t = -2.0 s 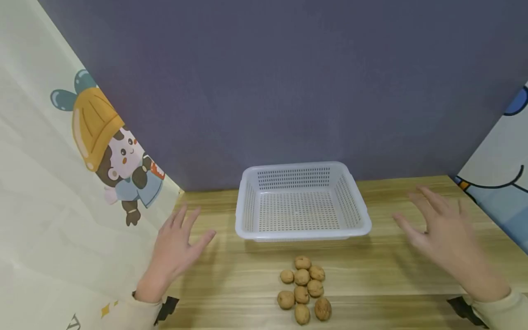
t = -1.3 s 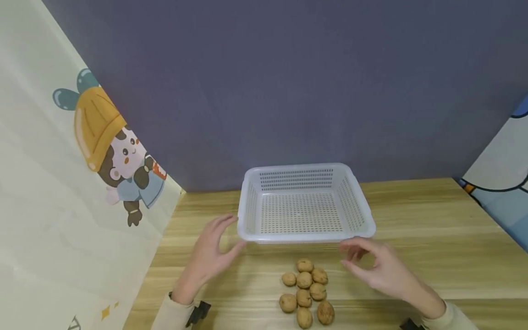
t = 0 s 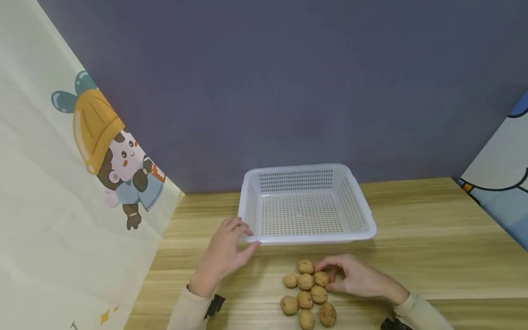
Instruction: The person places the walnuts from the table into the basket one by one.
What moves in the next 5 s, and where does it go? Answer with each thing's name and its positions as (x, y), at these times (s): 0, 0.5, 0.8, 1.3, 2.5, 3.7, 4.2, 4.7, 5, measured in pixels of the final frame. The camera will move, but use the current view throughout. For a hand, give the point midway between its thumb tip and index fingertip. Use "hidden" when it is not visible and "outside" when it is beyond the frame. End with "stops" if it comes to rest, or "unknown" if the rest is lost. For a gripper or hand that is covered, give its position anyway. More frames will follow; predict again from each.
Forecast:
small light brown walnut: (322, 278) (324, 272) (325, 260) (319, 222) (306, 180) (308, 195) stops
left hand: (257, 242) (256, 242) (256, 242) (246, 235) (256, 240) (254, 245) stops
right hand: (323, 283) (327, 277) (327, 264) (324, 225) (307, 180) (310, 197) (312, 195) (315, 185) (315, 206)

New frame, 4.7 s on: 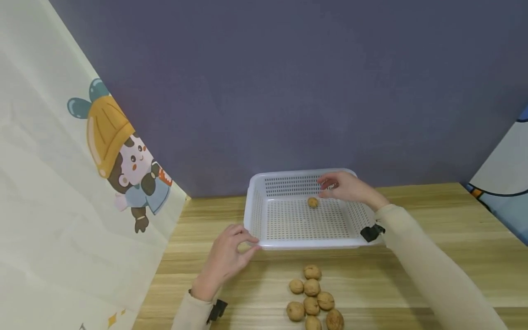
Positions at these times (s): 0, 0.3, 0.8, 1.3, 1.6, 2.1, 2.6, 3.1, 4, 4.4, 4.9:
light brown walnut: (313, 272) (313, 272) (313, 272) (313, 272) (311, 271) (310, 273) (303, 272) (299, 238) (293, 173) (296, 176) (300, 189)
right hand: (321, 189) (321, 210) (317, 263) (314, 272) (313, 275) (312, 277) (306, 277) (303, 242) (296, 173) (299, 176) (305, 189)

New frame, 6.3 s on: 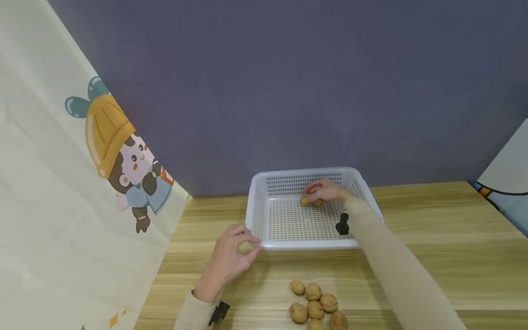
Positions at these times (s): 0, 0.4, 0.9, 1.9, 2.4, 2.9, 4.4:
right hand: (307, 195) (305, 186) (309, 196) (316, 291) (323, 296) (323, 299) (330, 297)

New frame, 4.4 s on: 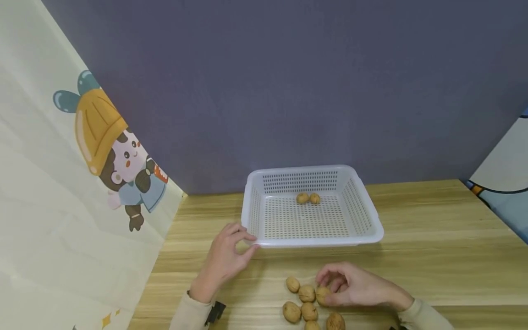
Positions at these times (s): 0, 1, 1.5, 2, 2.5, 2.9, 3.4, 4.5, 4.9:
light brown walnut: (323, 295) (311, 240) (297, 202) (286, 184) (284, 178) (286, 185) (286, 195) (285, 200) (285, 200)
right hand: (325, 294) (315, 242) (301, 204) (288, 185) (286, 180) (288, 185) (288, 196) (287, 190) (286, 200)

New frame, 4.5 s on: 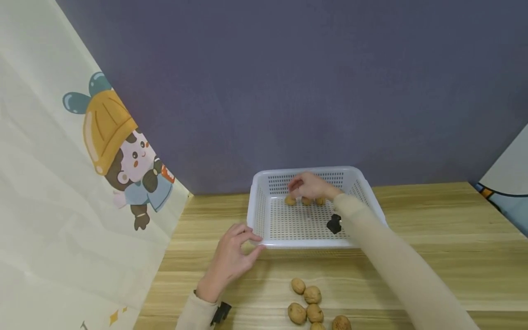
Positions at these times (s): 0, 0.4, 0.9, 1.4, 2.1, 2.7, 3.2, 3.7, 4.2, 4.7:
large darker brown walnut: (341, 324) (341, 324) (341, 324) (341, 324) (341, 324) (341, 324) (341, 322) (338, 294) (335, 251) (327, 218)
right hand: (292, 191) (291, 200) (305, 250) (325, 296) (339, 317) (345, 328) (346, 325) (343, 297) (339, 254) (332, 220)

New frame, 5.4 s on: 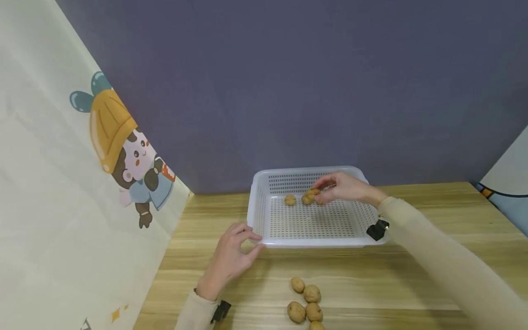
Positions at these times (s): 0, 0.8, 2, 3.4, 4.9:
large darker brown walnut: (314, 195) (319, 202) (322, 211) stops
right hand: (317, 195) (321, 202) (327, 204) (312, 283) (317, 301)

